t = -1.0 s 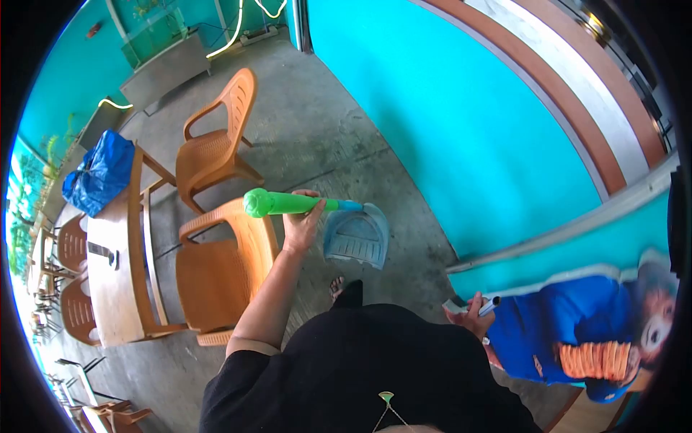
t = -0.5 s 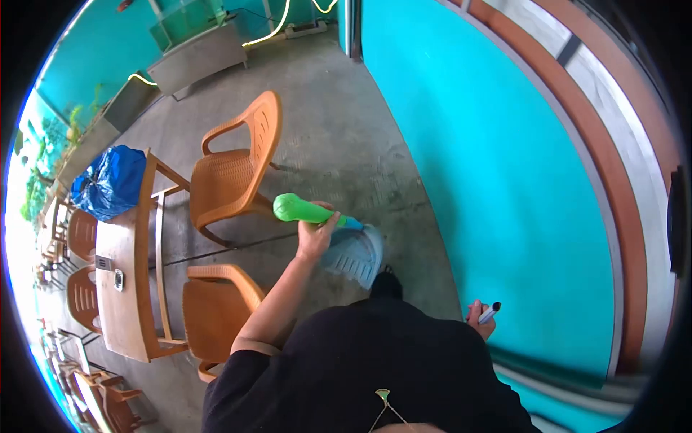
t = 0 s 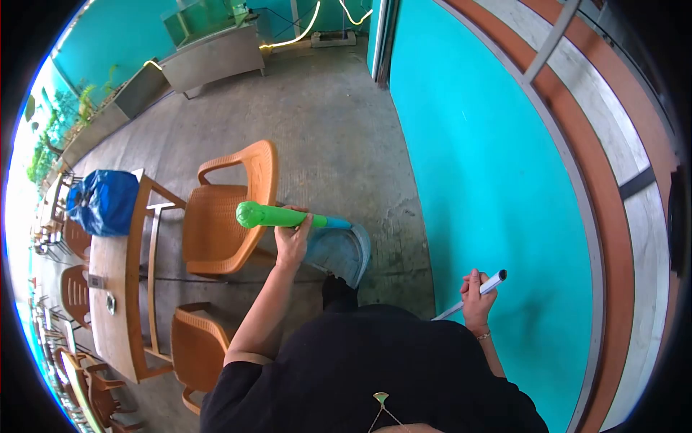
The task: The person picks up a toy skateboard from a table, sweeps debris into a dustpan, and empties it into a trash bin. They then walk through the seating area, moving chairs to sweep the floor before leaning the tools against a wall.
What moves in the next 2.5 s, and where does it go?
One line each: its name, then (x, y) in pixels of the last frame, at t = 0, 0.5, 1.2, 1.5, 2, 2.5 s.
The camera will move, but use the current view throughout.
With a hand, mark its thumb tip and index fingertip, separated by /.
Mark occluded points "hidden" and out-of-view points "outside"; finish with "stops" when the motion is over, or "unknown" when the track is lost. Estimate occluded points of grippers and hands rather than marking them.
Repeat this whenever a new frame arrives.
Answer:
blue dustpan with green handle: (335, 238) (340, 111) (313, 64) (303, 65) (308, 52) (309, 54)
blue broom with gray handle: (454, 309) (440, 164) (385, 43) (377, 64) (378, 74) (353, 58)
left hand: (311, 211)/(305, 207) (332, 96)/(327, 92) (281, 42)/(276, 48) (278, 50)/(274, 58) (285, 40)/(284, 48) (298, 50)/(290, 55)
right hand: (475, 268)/(466, 281) (469, 136)/(463, 146) (395, 42)/(397, 40) (388, 69)/(384, 71) (389, 74)/(391, 79) (360, 59)/(362, 62)

